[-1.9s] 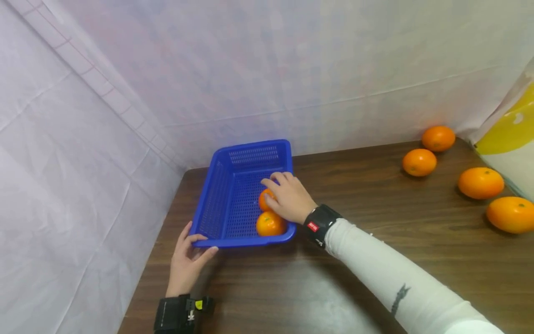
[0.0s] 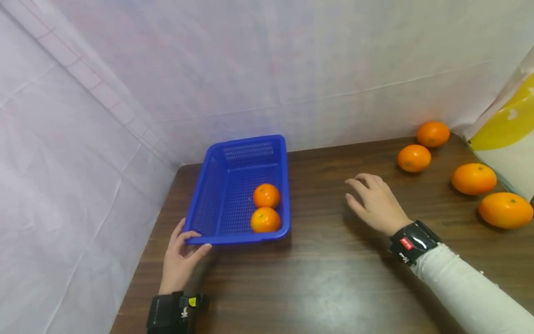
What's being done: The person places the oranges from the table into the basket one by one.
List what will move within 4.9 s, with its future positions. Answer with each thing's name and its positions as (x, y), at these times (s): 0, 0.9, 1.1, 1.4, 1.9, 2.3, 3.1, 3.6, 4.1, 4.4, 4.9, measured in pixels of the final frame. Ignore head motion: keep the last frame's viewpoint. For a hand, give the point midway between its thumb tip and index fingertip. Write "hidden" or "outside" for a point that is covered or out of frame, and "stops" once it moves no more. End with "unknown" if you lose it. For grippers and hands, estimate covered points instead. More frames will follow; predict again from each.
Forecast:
right hand: (345, 189) (384, 190) (395, 189) (414, 189) (427, 190) (448, 189) (484, 187) (483, 188) (484, 190) (484, 194) (486, 196)

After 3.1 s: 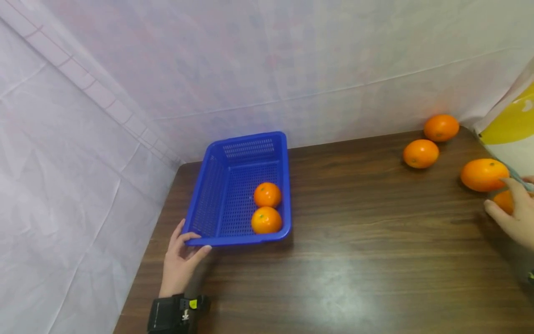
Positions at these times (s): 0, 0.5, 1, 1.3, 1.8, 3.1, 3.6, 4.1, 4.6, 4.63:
orange: (512, 204) (512, 204) (511, 204) (510, 203) (510, 203) (458, 198) (431, 192) (399, 187) (374, 186) (372, 186)
right hand: (494, 184) (493, 185) (494, 187) (494, 192) (496, 193) (442, 189) (416, 185) (384, 180) (360, 182) (359, 182)

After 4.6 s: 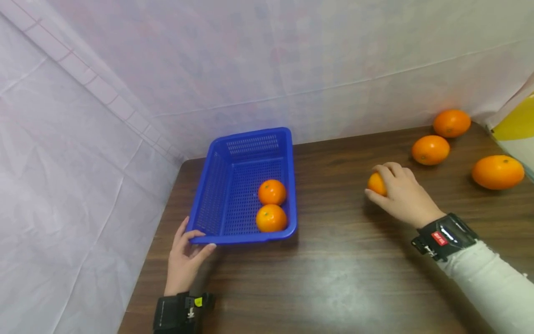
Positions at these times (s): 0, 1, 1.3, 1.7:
orange: (381, 184) (327, 182) (310, 180) hidden
right hand: (367, 180) (313, 179) (296, 178) unknown

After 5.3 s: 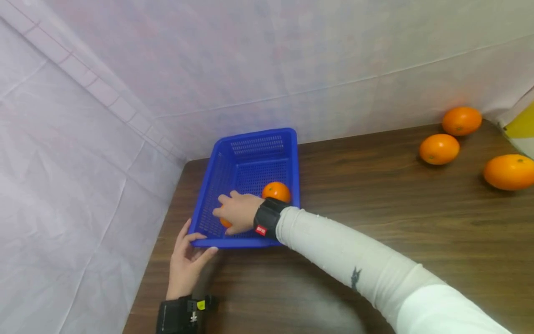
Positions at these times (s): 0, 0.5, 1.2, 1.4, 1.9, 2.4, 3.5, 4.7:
orange: (231, 216) (236, 220) (239, 222) (239, 223) (240, 224) hidden (245, 225) (245, 225)
right hand: (217, 224) (223, 229) (224, 230) (223, 230) (221, 229) (218, 225) (231, 211) (277, 198)

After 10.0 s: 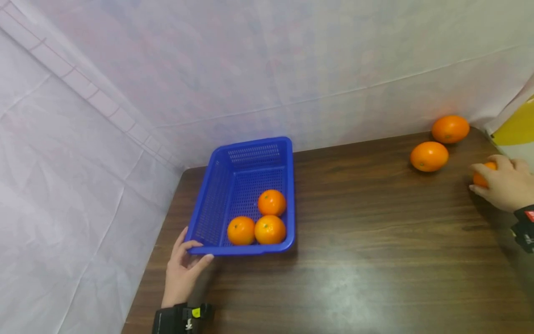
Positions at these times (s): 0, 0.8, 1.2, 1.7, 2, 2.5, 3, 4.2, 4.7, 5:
orange: (492, 176) (481, 178) (470, 179) (456, 178) (435, 179) (411, 178) (385, 176) (347, 178) (326, 178) (313, 177)
right hand: (469, 177) (458, 179) (448, 180) (432, 180) (414, 181) (392, 181) (367, 179) (330, 183) (310, 183) (299, 184)

